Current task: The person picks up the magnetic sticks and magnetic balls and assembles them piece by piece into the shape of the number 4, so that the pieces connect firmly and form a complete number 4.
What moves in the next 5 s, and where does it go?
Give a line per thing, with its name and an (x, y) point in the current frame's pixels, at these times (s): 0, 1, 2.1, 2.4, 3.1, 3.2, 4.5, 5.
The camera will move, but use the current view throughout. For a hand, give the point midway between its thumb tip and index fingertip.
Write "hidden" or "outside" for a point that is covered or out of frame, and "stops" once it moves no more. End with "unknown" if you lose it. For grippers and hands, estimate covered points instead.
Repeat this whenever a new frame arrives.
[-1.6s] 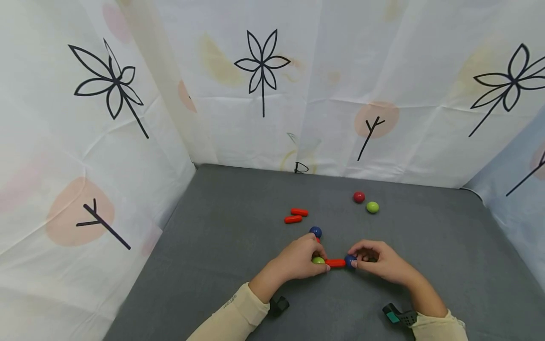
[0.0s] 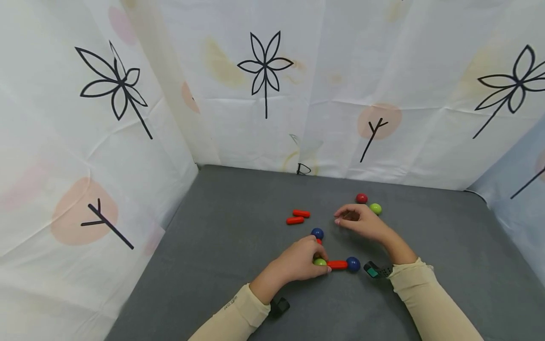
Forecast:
red magnetic stick: (301, 214) (301, 214) (304, 212) (308, 212) (329, 212) (334, 214) (354, 240) (355, 246)
right hand: (336, 221) (309, 212) (304, 214) (310, 214) (331, 214) (334, 216) (354, 240) (353, 246)

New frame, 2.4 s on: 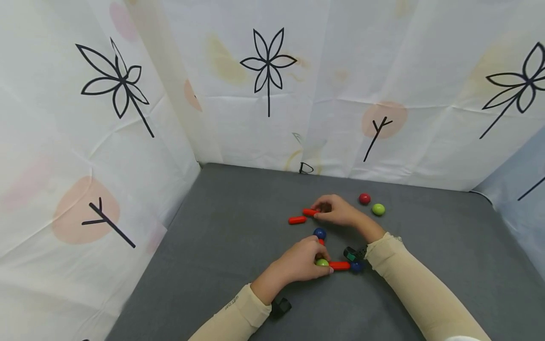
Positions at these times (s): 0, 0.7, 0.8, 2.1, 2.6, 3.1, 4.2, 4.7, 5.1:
red magnetic stick: (311, 212) (332, 212) (337, 214) (357, 240) (358, 247) (356, 248) stops
right hand: (312, 214) (334, 214) (337, 216) (357, 240) (356, 246) stops

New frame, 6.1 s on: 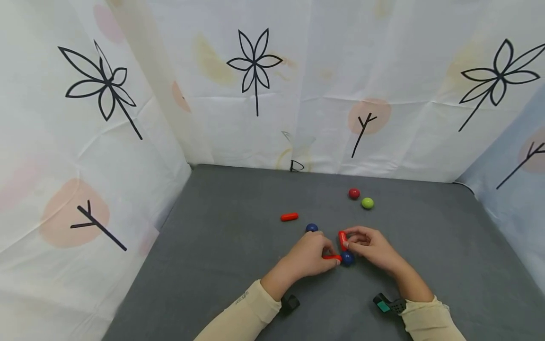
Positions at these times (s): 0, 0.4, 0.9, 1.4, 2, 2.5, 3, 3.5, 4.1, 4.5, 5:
right hand: (345, 240) (345, 240) (344, 239) (345, 238) (345, 238) (344, 238) (354, 225) (373, 203) (369, 199) (366, 201) (359, 205)

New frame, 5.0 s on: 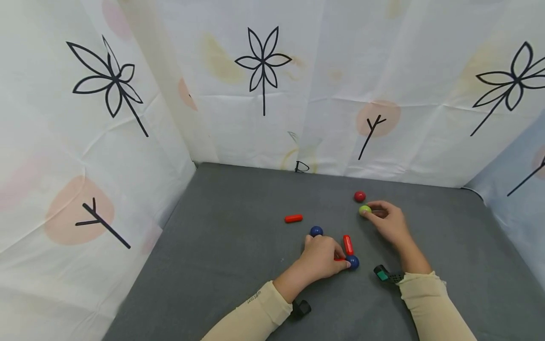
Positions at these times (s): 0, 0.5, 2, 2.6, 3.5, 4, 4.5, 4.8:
green magnetic ball: (364, 211) (353, 219) (346, 229) stops
left hand: (348, 265) (348, 265) (348, 265) (348, 266) (340, 269) (337, 267) (323, 240) (297, 218)
right hand: (365, 208) (354, 217) (346, 228) stops

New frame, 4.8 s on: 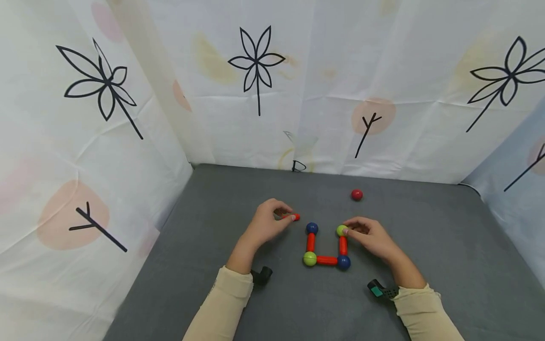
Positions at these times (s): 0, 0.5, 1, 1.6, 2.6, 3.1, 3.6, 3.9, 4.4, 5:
red magnetic stick: (292, 218) (291, 218) (291, 218) (292, 218) (292, 222) (294, 223) (295, 222) (298, 222) (328, 247) (342, 277)
left hand: (294, 218) (288, 218) (289, 220) (292, 220) (289, 226) (292, 224) (293, 225) (298, 226) (327, 253) (340, 280)

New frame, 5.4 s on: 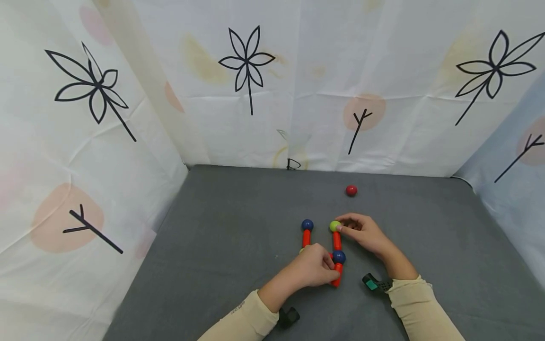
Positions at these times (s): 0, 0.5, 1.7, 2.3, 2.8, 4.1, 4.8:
left hand: (336, 278) (337, 278) (314, 237) (306, 240) stops
right hand: (336, 227) (336, 227) (337, 227) (337, 227) (336, 227) (342, 232) (340, 248)

